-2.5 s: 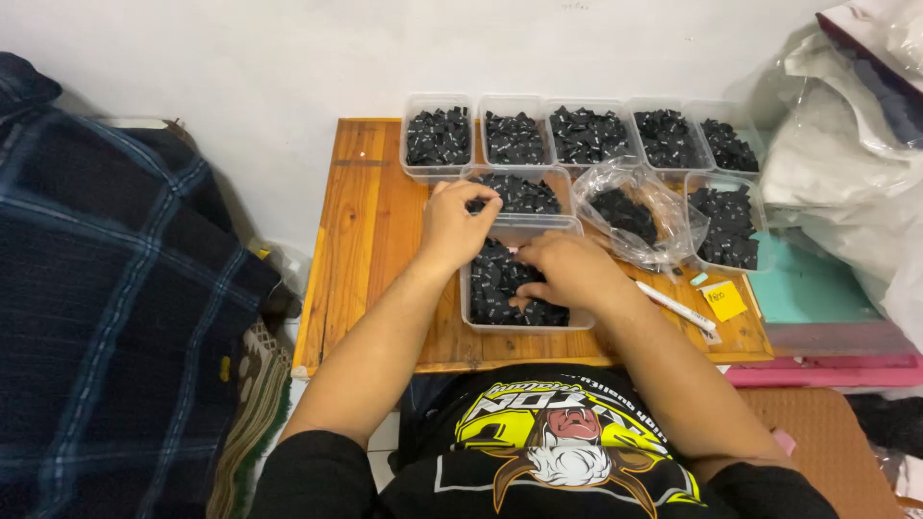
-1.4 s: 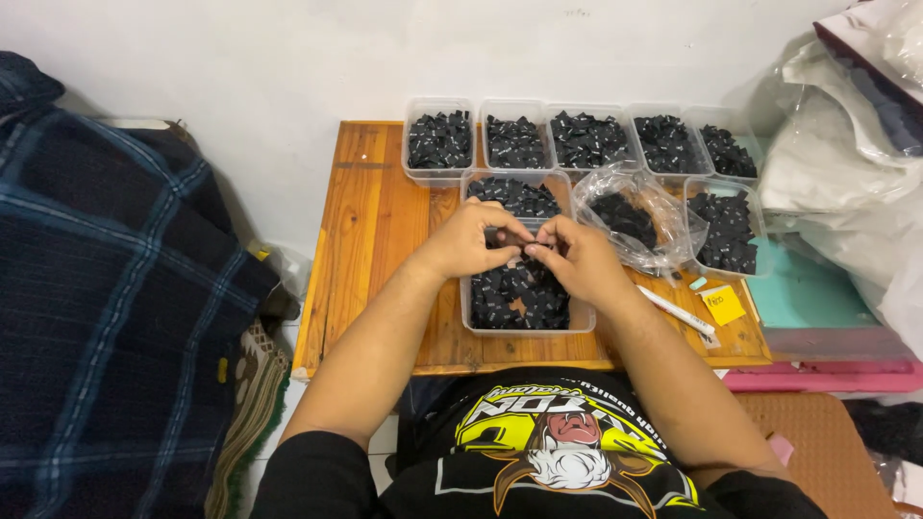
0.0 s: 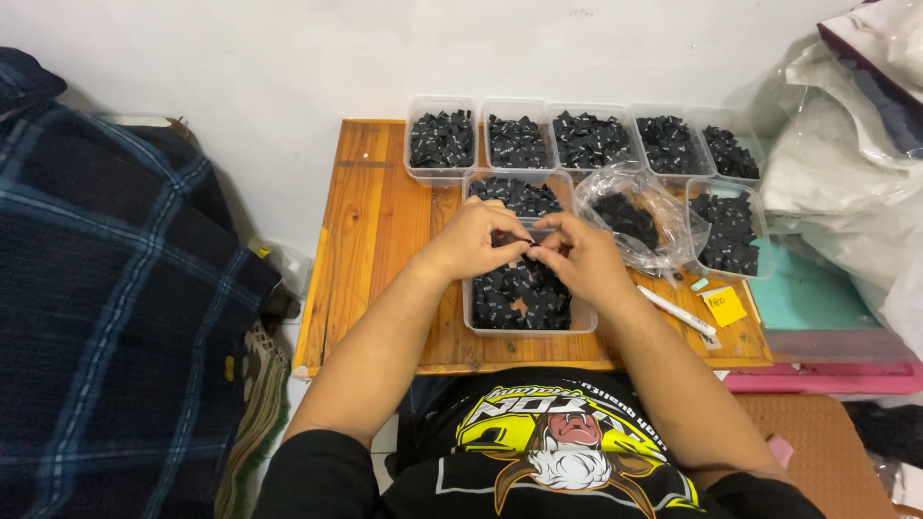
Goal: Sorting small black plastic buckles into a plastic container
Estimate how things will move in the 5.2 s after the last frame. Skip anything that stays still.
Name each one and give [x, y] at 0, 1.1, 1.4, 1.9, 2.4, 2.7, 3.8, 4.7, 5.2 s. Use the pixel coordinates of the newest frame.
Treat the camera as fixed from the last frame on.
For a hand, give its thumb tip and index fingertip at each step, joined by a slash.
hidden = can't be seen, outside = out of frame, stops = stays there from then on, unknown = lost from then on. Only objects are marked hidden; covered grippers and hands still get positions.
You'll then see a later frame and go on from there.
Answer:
small black plastic buckle: [531, 245] [492, 200] hidden hidden hidden hidden hidden hidden hidden
small black plastic buckle: hidden hidden [523, 263] [533, 243] [519, 234] hidden hidden hidden hidden
left hand: [529, 249]/[528, 244] [500, 208]/[505, 187] [501, 210]/[508, 198] [528, 244]/[532, 239] [518, 234]/[522, 238] [529, 252]/[527, 247] [531, 249]/[519, 243] [533, 246]/[527, 242] [533, 245]/[531, 238]
right hand: [533, 253]/[532, 227] [532, 273]/[530, 264] [528, 273]/[529, 268] [534, 252]/[545, 242] [530, 282]/[535, 272] [528, 264]/[533, 254] [526, 259]/[528, 237] [524, 258]/[531, 248] [533, 245]/[535, 241]

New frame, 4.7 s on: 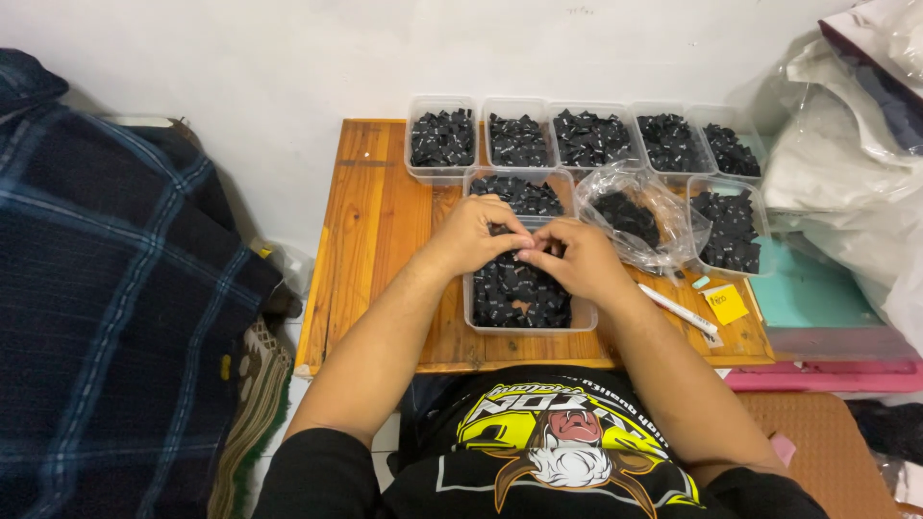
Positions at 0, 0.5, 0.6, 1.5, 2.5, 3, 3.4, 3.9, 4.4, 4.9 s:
small black plastic buckle: [529, 245] [531, 240] [533, 236] [523, 223] [514, 204] hidden hidden hidden hidden hidden
small black plastic buckle: hidden hidden hidden hidden hidden [522, 264] [530, 245] [523, 231] [532, 244] [522, 213]
left hand: [533, 245]/[527, 241] [533, 244]/[531, 237] [530, 241]/[529, 235] [522, 229]/[529, 216] [507, 208]/[516, 200] [511, 222]/[520, 207] [534, 251]/[527, 242] [519, 228]/[525, 230] [531, 248]/[530, 243] [516, 219]/[519, 213]
right hand: [524, 257]/[532, 247] [534, 244]/[535, 240] [538, 241]/[540, 236] [530, 254]/[533, 245] [538, 283]/[540, 277] [528, 271]/[528, 266] [535, 251]/[533, 242] [535, 251]/[537, 238] [537, 255]/[548, 246] [530, 264]/[533, 253]

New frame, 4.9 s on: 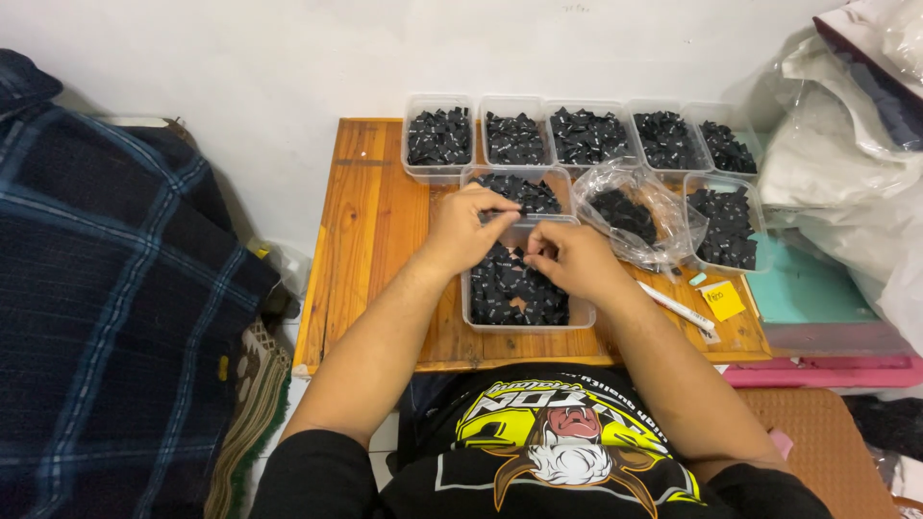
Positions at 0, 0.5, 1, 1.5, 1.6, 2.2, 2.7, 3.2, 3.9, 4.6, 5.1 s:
small black plastic buckle: [519, 212] [492, 190] hidden hidden hidden hidden hidden hidden hidden hidden hidden
small black plastic buckle: hidden [524, 261] [534, 240] [526, 242] [515, 222] hidden hidden hidden hidden hidden hidden
small black plastic buckle: hidden hidden hidden hidden hidden hidden [526, 248] [526, 243] [523, 236] [507, 200] [497, 195]
left hand: [513, 218]/[516, 212] [491, 197]/[498, 185] [528, 244]/[527, 233] [522, 244]/[524, 238] [514, 226]/[515, 226] [511, 218]/[519, 220] [523, 243]/[520, 240] [524, 245]/[520, 241] [522, 236]/[519, 227] [509, 205]/[511, 197] [499, 196]/[501, 194]
right hand: [527, 263]/[530, 252] [529, 268]/[531, 256] [533, 251]/[535, 241] [529, 249]/[530, 230] [524, 262]/[530, 240] [530, 283]/[531, 267] [528, 261]/[529, 247] [528, 255]/[530, 233] [529, 249]/[529, 243] [528, 295]/[529, 271] [529, 283]/[534, 275]

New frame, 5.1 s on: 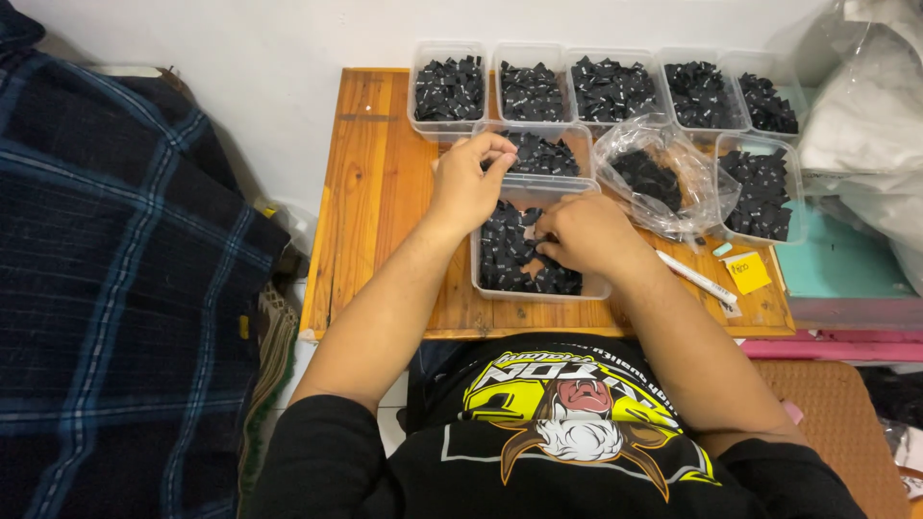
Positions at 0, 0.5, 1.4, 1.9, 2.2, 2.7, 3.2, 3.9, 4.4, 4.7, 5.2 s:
small black plastic buckle: hidden [540, 208] [535, 220] [541, 187] [543, 190] [545, 186] [544, 183] [503, 152] hidden hidden hidden
left hand: [514, 156]/[516, 153] [537, 189]/[539, 186] [532, 178]/[537, 161] [536, 189]/[538, 165] [537, 192]/[539, 170] [537, 184]/[539, 183] [536, 177]/[535, 178] [509, 159]/[506, 152] [535, 181]/[539, 175] [545, 212]/[547, 193] [539, 210]/[544, 195]
right hand: [543, 250]/[549, 241] [543, 219]/[538, 208] [537, 227]/[538, 215] [541, 204]/[543, 179] [546, 198]/[545, 190] [550, 192]/[549, 192] [546, 200]/[551, 187] [542, 247]/[546, 235] [542, 251]/[546, 240] [540, 221]/[544, 214] [548, 206]/[548, 198]

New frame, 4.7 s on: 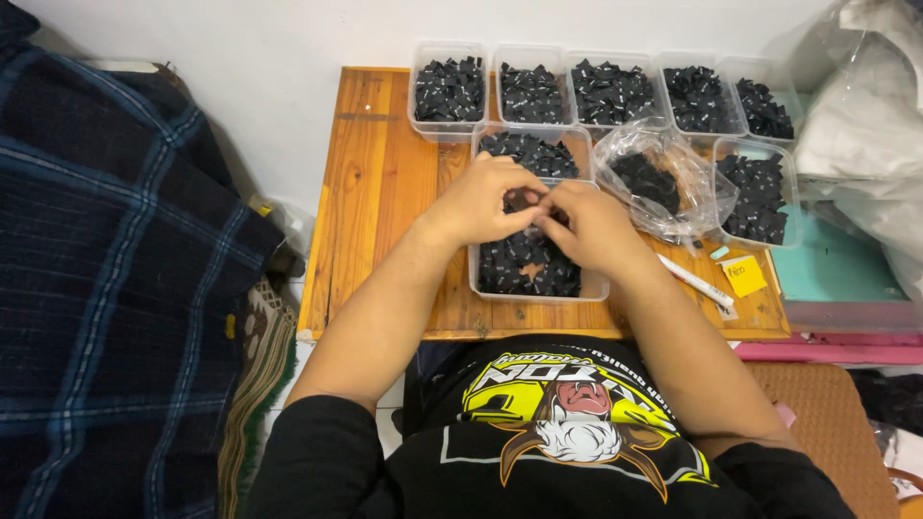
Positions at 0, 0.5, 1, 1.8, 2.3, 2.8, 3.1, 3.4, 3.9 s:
small black plastic buckle: [542, 211] [541, 202] [541, 201] [539, 194] [524, 179] hidden hidden hidden hidden
small black plastic buckle: hidden hidden hidden hidden hidden [537, 205] [544, 203] [535, 194] [521, 167]
left hand: [545, 215]/[548, 196] [540, 213]/[544, 198] [542, 205]/[541, 202] [535, 198]/[534, 193] [528, 192]/[531, 180] [533, 203]/[534, 200] [545, 209]/[539, 207] [535, 202]/[533, 193] [518, 172]/[523, 168]
right hand: [539, 224]/[544, 217] [547, 209]/[548, 201] [547, 205]/[545, 201] [535, 226]/[540, 207] [537, 243]/[548, 238] [545, 218]/[539, 200] [546, 212]/[546, 189] [543, 218]/[541, 186] [529, 250]/[537, 230]

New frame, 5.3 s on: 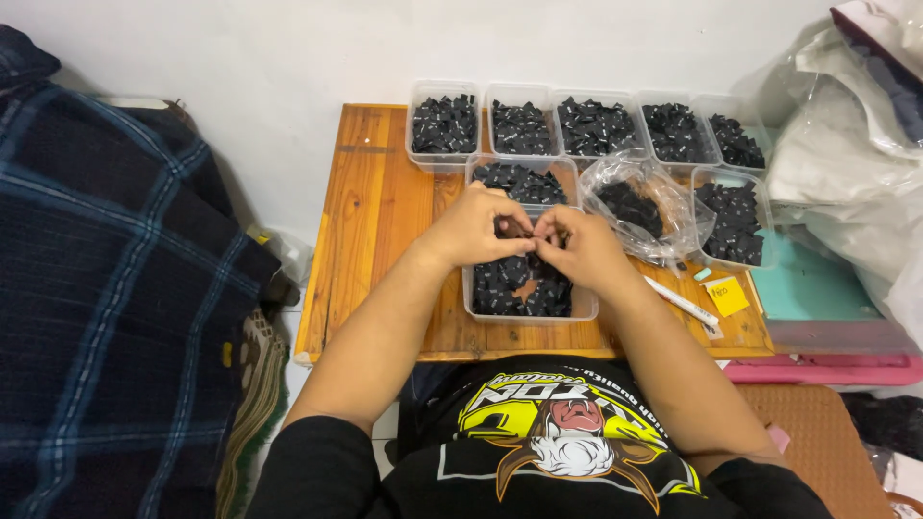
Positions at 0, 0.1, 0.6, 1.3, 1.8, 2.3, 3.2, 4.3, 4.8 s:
small black plastic buckle: [535, 239] [535, 238] [534, 237] [534, 234] [532, 232] [531, 223] [508, 190] hidden hidden
small black plastic buckle: hidden hidden hidden hidden hidden hidden [523, 254] [537, 214] [537, 222]
left hand: [537, 251]/[532, 233] [536, 250]/[534, 234] [533, 244]/[525, 236] [529, 248]/[538, 229] [528, 236]/[534, 228] [527, 221]/[528, 217] [512, 194]/[513, 194] [529, 213]/[530, 205] [529, 224]/[535, 214]
right hand: [537, 247]/[538, 232] [536, 247]/[537, 227] [536, 252]/[535, 220] [536, 241]/[541, 219] [533, 243]/[532, 217] [534, 234]/[535, 227] [526, 262]/[533, 251] [538, 227]/[538, 218] [539, 226]/[538, 219]

